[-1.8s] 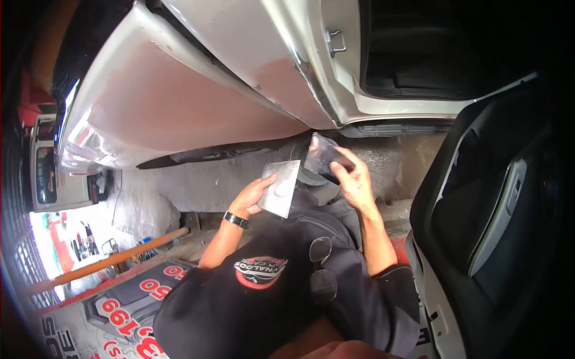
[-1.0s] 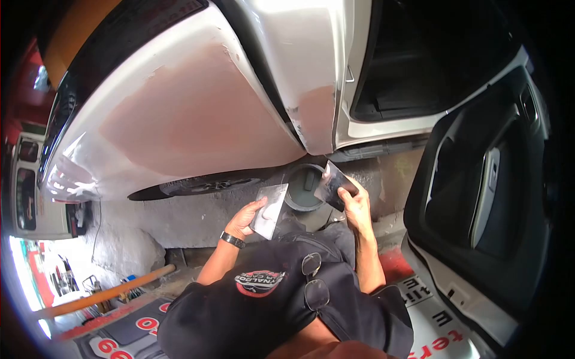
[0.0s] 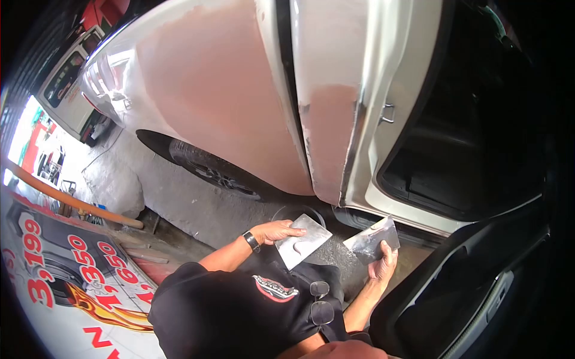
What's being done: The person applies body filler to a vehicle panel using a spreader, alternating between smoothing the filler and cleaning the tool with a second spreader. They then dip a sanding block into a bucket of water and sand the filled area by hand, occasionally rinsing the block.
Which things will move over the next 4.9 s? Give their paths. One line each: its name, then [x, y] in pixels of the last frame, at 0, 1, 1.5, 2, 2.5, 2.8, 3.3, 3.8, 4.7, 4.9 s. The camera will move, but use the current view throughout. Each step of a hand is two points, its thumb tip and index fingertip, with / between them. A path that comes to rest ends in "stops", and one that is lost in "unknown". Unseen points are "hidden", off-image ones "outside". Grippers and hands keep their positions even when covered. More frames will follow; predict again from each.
metal filler spreader: [302, 241] [311, 234] [281, 218] [286, 224] [300, 230] [301, 230] [301, 230] [300, 232] [295, 236] [295, 236]
metal filler spreader: [373, 241] [334, 215] [355, 209] [334, 219] [316, 198] [312, 191] [314, 195] [312, 190] stops
left hand: [304, 231]/[306, 235] [313, 229]/[313, 233] [285, 217]/[281, 217] [290, 219]/[290, 222] [302, 224]/[306, 227] stops
right hand: [383, 243]/[388, 232] [335, 221]/[336, 211] [362, 213]/[362, 199] [336, 225]/[338, 218] [316, 206]/[316, 194] [314, 198]/[314, 187] [315, 202]/[317, 192] [312, 198]/[315, 187] [315, 202]/[316, 192] [309, 203]/[313, 192]

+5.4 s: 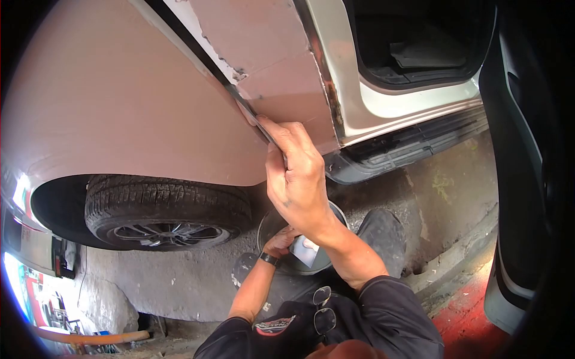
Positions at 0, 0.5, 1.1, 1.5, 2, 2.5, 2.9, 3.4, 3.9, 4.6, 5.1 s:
metal filler spreader: [258, 124] [274, 143] [271, 151] [277, 146] [253, 180] [287, 154] [277, 163] [280, 155] [283, 157] [292, 164] [281, 186]
right hand: [277, 155]/[265, 119] [290, 173]/[278, 138] [283, 175]/[271, 142] [288, 170]/[279, 136] [273, 203]/[257, 168] [296, 172]/[289, 144] [293, 176]/[279, 152] [290, 176]/[283, 144] [296, 174]/[287, 145] [302, 184]/[297, 156] [290, 188]/[281, 167]

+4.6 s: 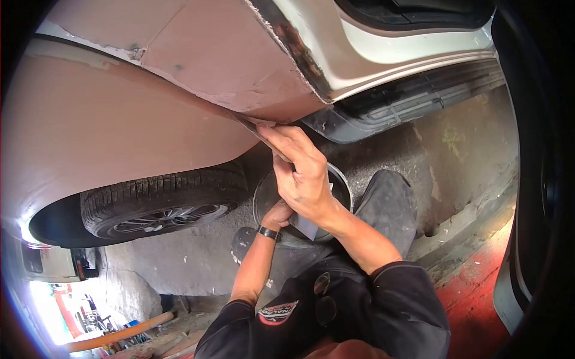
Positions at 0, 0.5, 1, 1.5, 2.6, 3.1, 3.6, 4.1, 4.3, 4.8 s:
metal filler spreader: hidden hidden hidden hidden hidden hidden [323, 197] [322, 196] [326, 195] [314, 216]
metal filler spreader: [261, 136] [250, 166] [251, 136] [254, 146] [246, 160] [263, 143] [255, 159] [248, 150] [252, 161] [246, 134]
right hand: [278, 158]/[263, 127] [265, 165]/[245, 143] [265, 155]/[250, 120] [268, 166]/[253, 134] [268, 173]/[247, 148] [280, 157]/[264, 130] [274, 169]/[257, 149] [264, 161]/[246, 137] [271, 173]/[252, 150] [264, 148]/[244, 122]

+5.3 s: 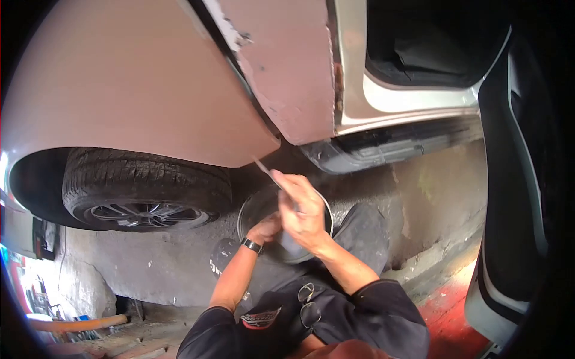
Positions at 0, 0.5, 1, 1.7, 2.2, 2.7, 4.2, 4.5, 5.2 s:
metal filler spreader: [293, 241] [284, 226] [294, 218] [280, 198] [288, 211] [300, 209] [300, 213] stops
metal filler spreader: [272, 178] [344, 187] [329, 192] [308, 213] [336, 211] [342, 184] [234, 91] [260, 102] [231, 85]
left hand: [291, 214]/[299, 209] [278, 215]/[293, 220] [281, 211]/[288, 226] [270, 196]/[282, 188] [282, 189]/[298, 195] [297, 196]/[308, 201] [296, 201]/[307, 202] [298, 200]/[309, 202] [301, 201]/[311, 204]
right hand: [284, 198]/[275, 173] [351, 196]/[352, 183] [331, 211]/[313, 196] [324, 233]/[300, 217] [346, 239]/[319, 231] [354, 212]/[325, 191] [261, 137]/[237, 108] [283, 147]/[256, 113] [256, 121]/[231, 100]

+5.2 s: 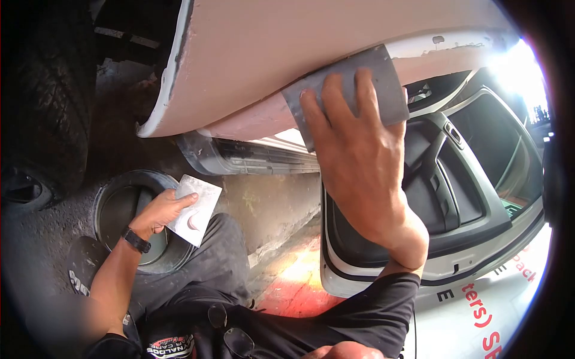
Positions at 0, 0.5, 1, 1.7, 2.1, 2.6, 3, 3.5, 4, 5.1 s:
metal filler spreader: [346, 97] [377, 96] [374, 104] [370, 96] [364, 100] [360, 98] [364, 109] [394, 107] [405, 81] [404, 82]
right hand: [332, 129]/[317, 94] [363, 134]/[349, 92] [366, 144]/[347, 97] [361, 137]/[349, 99] [354, 149]/[330, 97] [347, 140]/[327, 95] [348, 150]/[340, 116] [385, 148]/[370, 101] [397, 128]/[376, 73] [396, 126]/[375, 72]

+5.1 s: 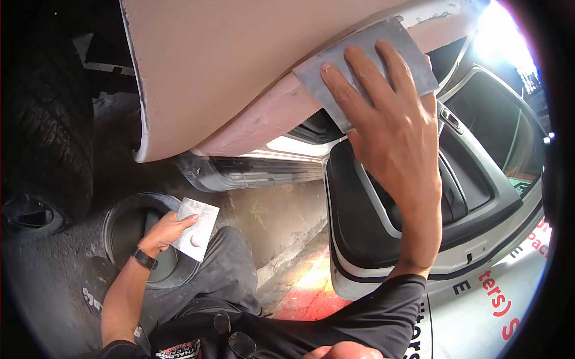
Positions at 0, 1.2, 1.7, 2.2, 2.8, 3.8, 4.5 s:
metal filler spreader: [193, 230] [193, 229] [194, 230] [194, 230] [224, 194] [234, 195] [201, 222]
metal filler spreader: [367, 73] [356, 82] [347, 81] [364, 119] [276, 211] [333, 182] [416, 60]
left hand: [196, 217]/[200, 222] [197, 218]/[200, 222] [197, 219]/[200, 223] [197, 218]/[201, 222] [220, 202]/[218, 196] [230, 195]/[234, 194] [201, 210]/[199, 226]
right hand: [370, 119]/[331, 69] [351, 132]/[323, 90] [350, 129]/[314, 85] [356, 151]/[343, 119] [280, 233]/[271, 209] [323, 206]/[321, 188] [421, 84]/[388, 51]

